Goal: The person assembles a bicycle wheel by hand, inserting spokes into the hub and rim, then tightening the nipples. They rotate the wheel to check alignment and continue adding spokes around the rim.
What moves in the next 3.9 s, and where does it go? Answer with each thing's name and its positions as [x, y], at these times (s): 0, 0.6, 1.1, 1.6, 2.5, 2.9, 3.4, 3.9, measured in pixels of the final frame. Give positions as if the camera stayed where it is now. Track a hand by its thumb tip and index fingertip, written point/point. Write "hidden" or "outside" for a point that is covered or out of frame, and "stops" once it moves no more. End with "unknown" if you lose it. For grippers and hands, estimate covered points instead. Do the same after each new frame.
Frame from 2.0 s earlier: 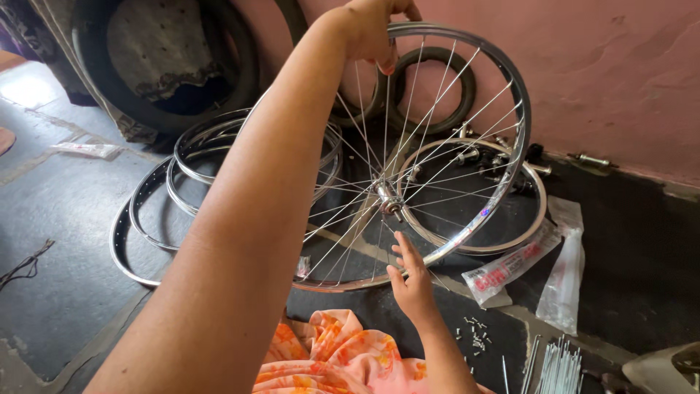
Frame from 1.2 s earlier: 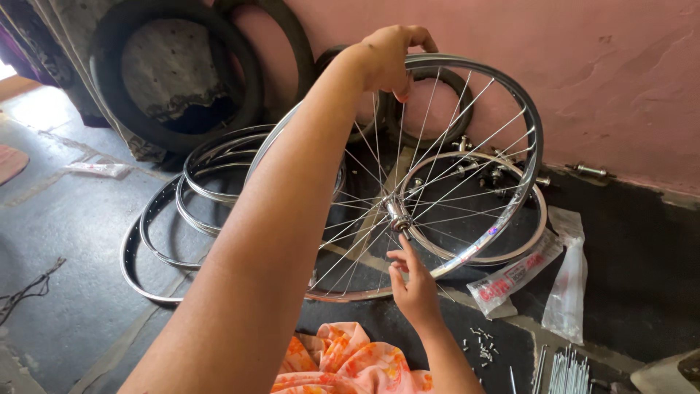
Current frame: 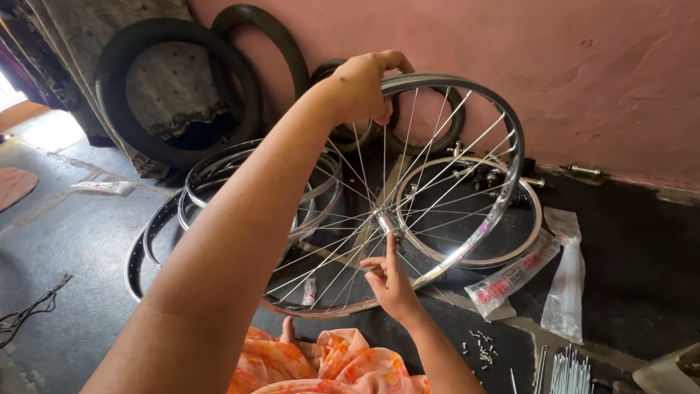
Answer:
thin steel spoke: hidden hidden hidden hidden [390, 249] [399, 252] [401, 253] [404, 258]
left hand: [380, 120]/[408, 79] [379, 124]/[409, 85] [379, 123]/[412, 85] [380, 123]/[411, 83] [370, 120]/[399, 80] [383, 109]/[407, 75] [402, 91]/[400, 74] [378, 47]/[381, 75]
right hand: [369, 274]/[392, 232] [369, 275]/[394, 232] [368, 274]/[394, 233] [384, 263]/[402, 230] [391, 259]/[394, 230] [419, 250]/[423, 232] [424, 247]/[425, 231] [432, 250]/[433, 235]

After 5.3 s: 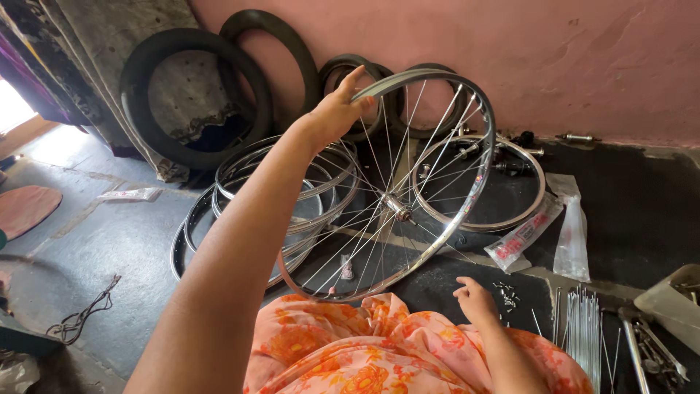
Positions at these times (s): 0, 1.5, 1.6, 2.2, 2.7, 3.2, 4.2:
spoked silver bicycle wheel: [386, 190] [384, 187] [383, 187] [385, 195] [434, 189] [390, 176] [380, 169]
thin steel spoke: hidden hidden hidden hidden outside [462, 257] [405, 222]
left hand: [373, 100]/[363, 66] [377, 90]/[369, 57] [375, 91]/[367, 59] [391, 92]/[370, 53] [500, 97]/[473, 102] [425, 86]/[405, 79] [403, 80]/[385, 78]
right hand: [459, 287]/[457, 274] [586, 384]/[598, 380] [589, 387]/[595, 383] [605, 384]/[607, 389] outside [516, 338]/[520, 318] [426, 258]/[429, 246]

